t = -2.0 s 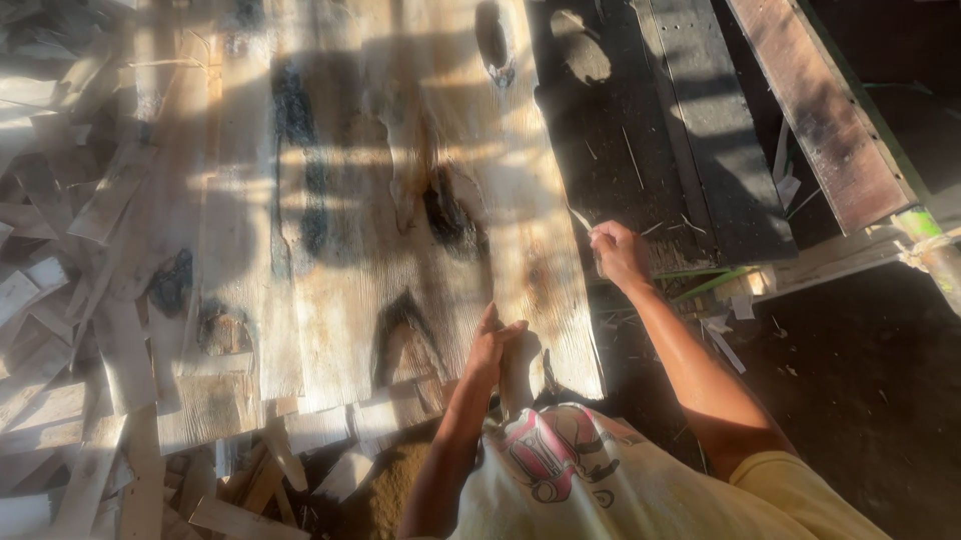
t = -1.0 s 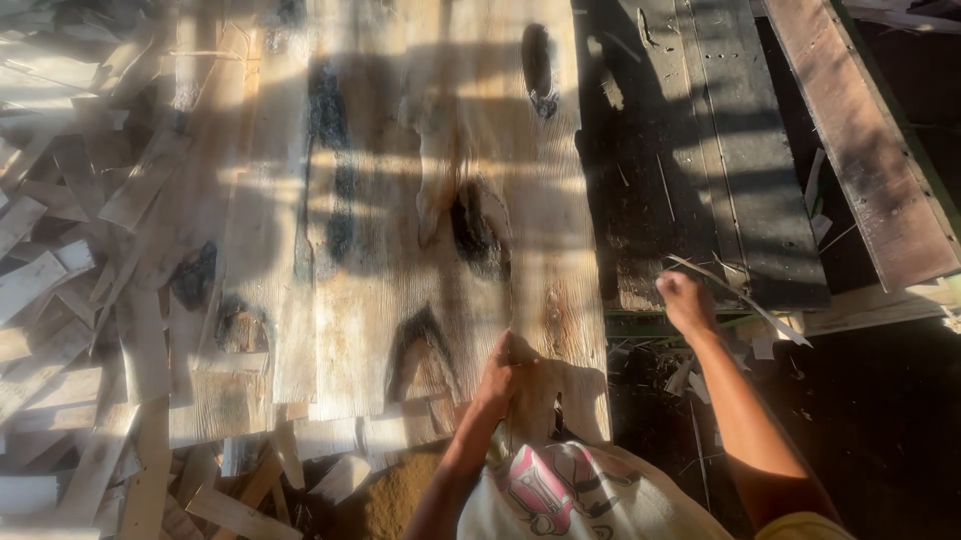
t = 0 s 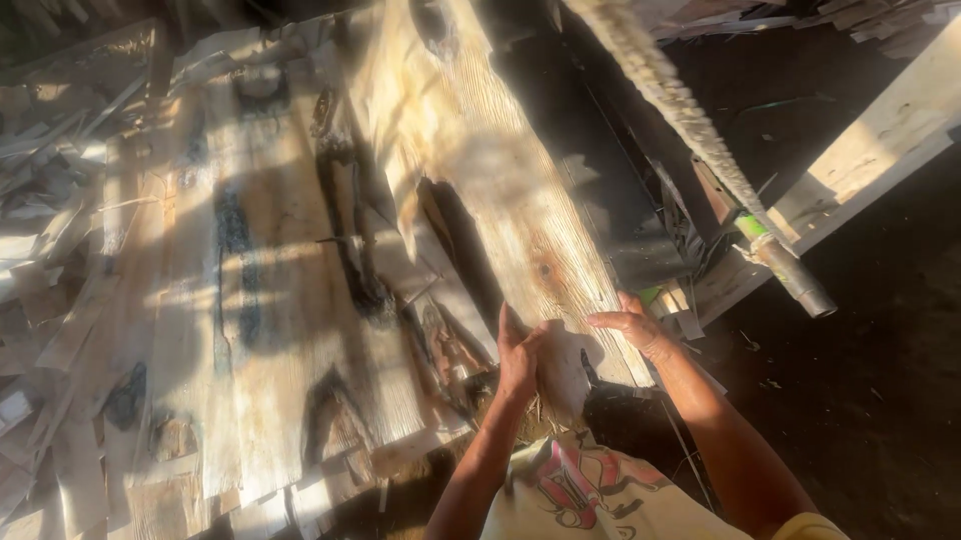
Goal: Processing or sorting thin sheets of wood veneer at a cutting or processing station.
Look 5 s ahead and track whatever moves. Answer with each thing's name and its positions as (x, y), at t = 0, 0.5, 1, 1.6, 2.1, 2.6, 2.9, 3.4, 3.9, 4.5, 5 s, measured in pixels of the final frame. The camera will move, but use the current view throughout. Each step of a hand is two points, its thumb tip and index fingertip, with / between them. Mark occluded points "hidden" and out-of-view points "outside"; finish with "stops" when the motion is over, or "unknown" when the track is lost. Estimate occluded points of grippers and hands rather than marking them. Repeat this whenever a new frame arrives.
wide knotted veneer sheet: (488, 158) (575, 178) (563, 171) (556, 155) (559, 132) (557, 124) (561, 119) (569, 135) (556, 150) (556, 134) (561, 146)
green cutter blade lever: (706, 165) (706, 165) (681, 117) (717, 91) (699, 89) (692, 94) (672, 119) (665, 154) (689, 128) (700, 87) (693, 97)
left hand: (545, 323)/(509, 299) (642, 349)/(625, 319) (644, 344)/(613, 317) (640, 339)/(621, 321) (656, 313)/(620, 280) (630, 289)/(609, 255) (625, 283)/(605, 251) (625, 280)/(607, 251) (615, 288)/(586, 264) (629, 306)/(609, 272) (640, 310)/(616, 281)
right hand: (595, 317)/(589, 315) (666, 316)/(665, 308) (808, 260)/(763, 270) (773, 280)/(756, 253) (772, 278)/(762, 256) (775, 272)/(764, 247) (734, 304)/(733, 283) (717, 324)/(720, 306) (756, 299)/(752, 283) (773, 269)/(763, 256) (763, 275)/(754, 261)

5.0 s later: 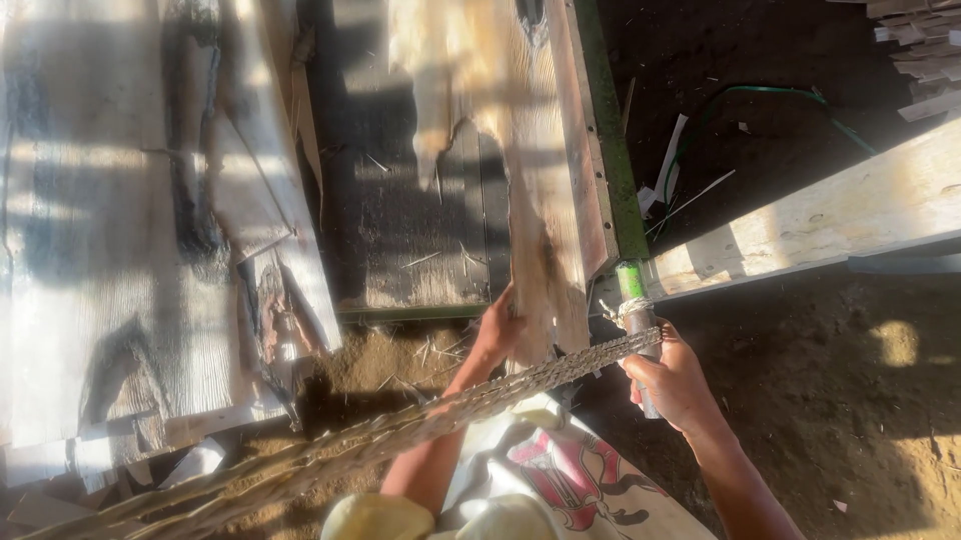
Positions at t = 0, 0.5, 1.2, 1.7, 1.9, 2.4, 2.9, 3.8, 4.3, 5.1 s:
wide knotted veneer sheet: (488, 98) (502, 75) (467, 65) (519, 70) (497, 83) (476, 36) (470, 35) (505, 64) (494, 81) (455, 55)
green cutter blade lever: (598, 135) (608, 132) (594, 127) (607, 152) (591, 159) (595, 128) (585, 127) (615, 134) (580, 167) (597, 123)
left hand: (523, 321)/(512, 279) (536, 307)/(532, 264) (520, 303)/(513, 259) (534, 297)/(525, 255) (530, 301)/(521, 260) (519, 285)/(513, 243) (510, 284)/(499, 244) (542, 288)/(530, 249) (546, 278)/(527, 247) (479, 293)/(436, 266)
right hand: (625, 360)/(629, 333) (617, 359)/(626, 336) (610, 364)/(620, 331) (607, 367)/(619, 343) (603, 362)/(614, 338) (592, 365)/(610, 342) (581, 368)/(604, 344) (627, 376)/(647, 355) (588, 371)/(604, 345) (573, 332)/(581, 316)

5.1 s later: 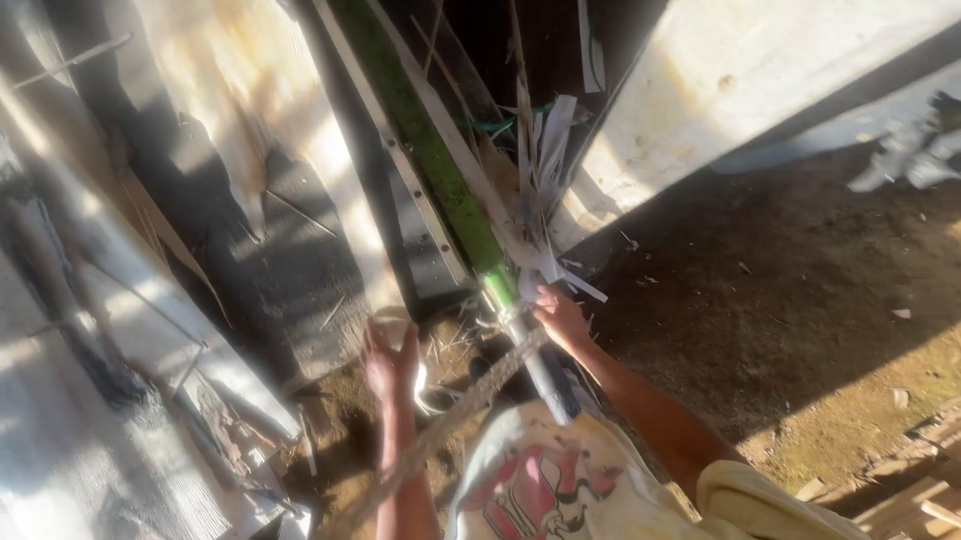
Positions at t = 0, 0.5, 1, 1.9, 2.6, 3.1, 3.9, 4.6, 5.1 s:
wide knotted veneer sheet: (270, 98) (243, 125) (242, 154) (210, 209) stops
green cutter blade lever: (420, 143) (420, 143) (420, 143) (420, 143) (420, 143) (405, 162) (454, 171) (424, 137) (417, 135)
long narrow veneer strip: (488, 187) (487, 204) (473, 169) (410, 9) (187, 396) (246, 342) (268, 328) (357, 219) (378, 233)
left hand: (414, 325)/(363, 315) (376, 362)/(344, 355) (387, 412)/(333, 407) (383, 240)/(340, 187) (184, 388)/(168, 363) (292, 299)/(296, 292) (324, 274)/(325, 269) (356, 289)/(418, 287) (426, 354)/(452, 346)
right hand: (534, 310)/(539, 287) (507, 292)/(515, 261) (528, 274)/(526, 254) (577, 262)/(557, 230) (528, 246)/(518, 201) (529, 369)/(527, 325) (549, 360)/(560, 329) (555, 351)/(558, 324) (556, 355)/(560, 327)

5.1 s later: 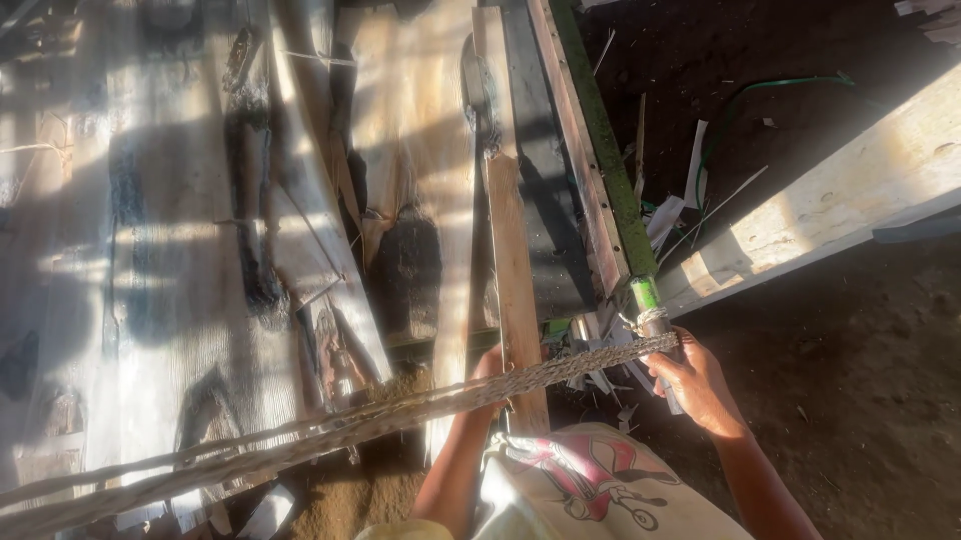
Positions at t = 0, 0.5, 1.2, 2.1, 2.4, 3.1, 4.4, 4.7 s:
green cutter blade lever: (590, 150) (587, 151) (588, 163) (562, 170) (557, 191) (595, 187) (615, 196) (615, 198)
long narrow veneer strip: (508, 225) (509, 201) (506, 243) (455, 250) (431, 258) (519, 239) (526, 229) (527, 237)
left hand: (509, 338)/(531, 341) (514, 312)/(508, 309) (457, 325)/(474, 308) (383, 250)/(389, 247) (383, 253)/(388, 259) (508, 281)/(505, 268) (555, 316)/(528, 282) (530, 299)/(542, 285)
right hand: (646, 356)/(650, 340) (641, 351)/(646, 336) (642, 363)/(646, 335) (644, 352)/(653, 316) (606, 368)/(623, 348) (635, 363)/(643, 339) stops

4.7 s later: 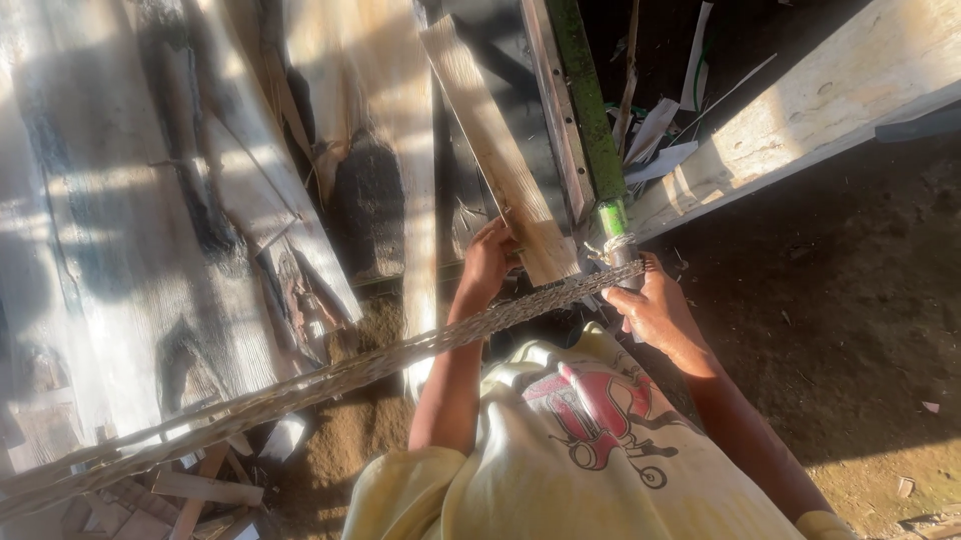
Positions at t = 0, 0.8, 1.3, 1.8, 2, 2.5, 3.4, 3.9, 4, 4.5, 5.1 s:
green cutter blade lever: (575, 105) (530, 58) (505, 65) (508, 66) (496, 54) (510, 89) (522, 85) (489, 65) (480, 52) (465, 64) (497, 91)
long narrow veneer strip: (499, 158) (527, 126) (532, 102) (536, 98) (532, 103) (524, 111) (470, 205) (436, 217) (406, 202) (403, 187) (412, 193)
left hand: (504, 227)/(518, 211) (536, 198)/(529, 187) (540, 171)/(530, 168) (541, 159)/(533, 164) (539, 150)/(531, 161) (539, 173)/(530, 168) (402, 235)/(369, 211) (451, 222)/(467, 180) (438, 199)/(438, 162) (423, 190)/(432, 155) (432, 199)/(439, 163)
right hand: (607, 289)/(620, 264) (608, 292)/(621, 259) (601, 293)/(618, 267) (606, 292)/(633, 263) (623, 288)/(642, 254) (598, 299)/(614, 281) (610, 304)/(629, 287) (603, 299)/(625, 277) stops

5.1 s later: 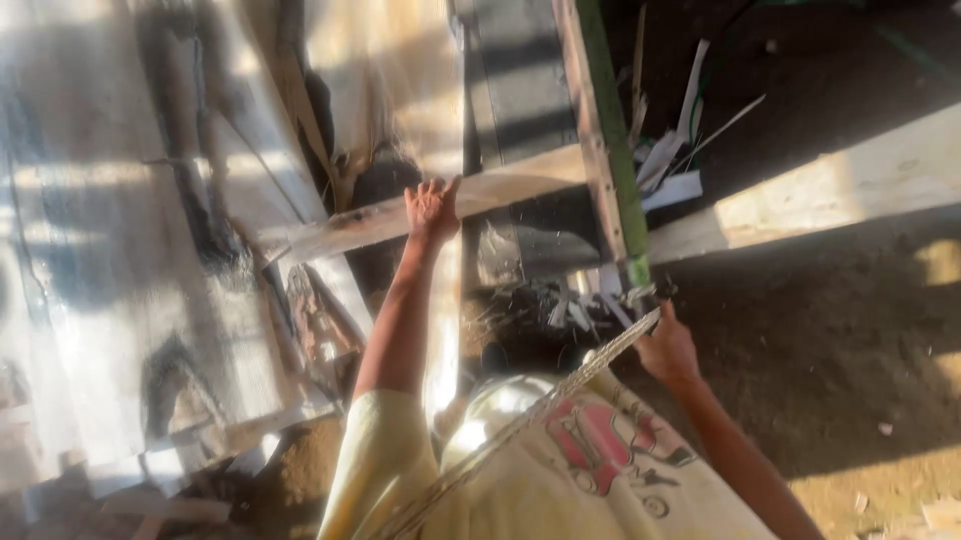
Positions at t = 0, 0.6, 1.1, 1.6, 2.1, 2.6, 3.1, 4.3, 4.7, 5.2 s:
green cutter blade lever: (601, 135) (659, 156) (662, 198) stops
long narrow veneer strip: (428, 207) (438, 117) (412, 178) (472, 220) (489, 276) (482, 284) (471, 288) (464, 329) (444, 314) (455, 296)
left hand: (449, 214)/(457, 174) (425, 162)/(420, 144) (388, 149)/(382, 157) (391, 192)/(407, 183) (335, 190)/(347, 184) (324, 211)/(324, 206) (295, 224)/(305, 224) (280, 335)/(290, 324) (285, 312)/(291, 285) (305, 299)/(289, 283)
right hand: (634, 323)/(654, 296) (663, 317)/(677, 298) (667, 312)/(644, 308) (612, 336)/(605, 332) (624, 340)/(619, 338) (633, 334)/(634, 327) (639, 329)/(647, 331) (654, 294)/(645, 290) (636, 291)/(628, 296) (637, 311)/(636, 278)

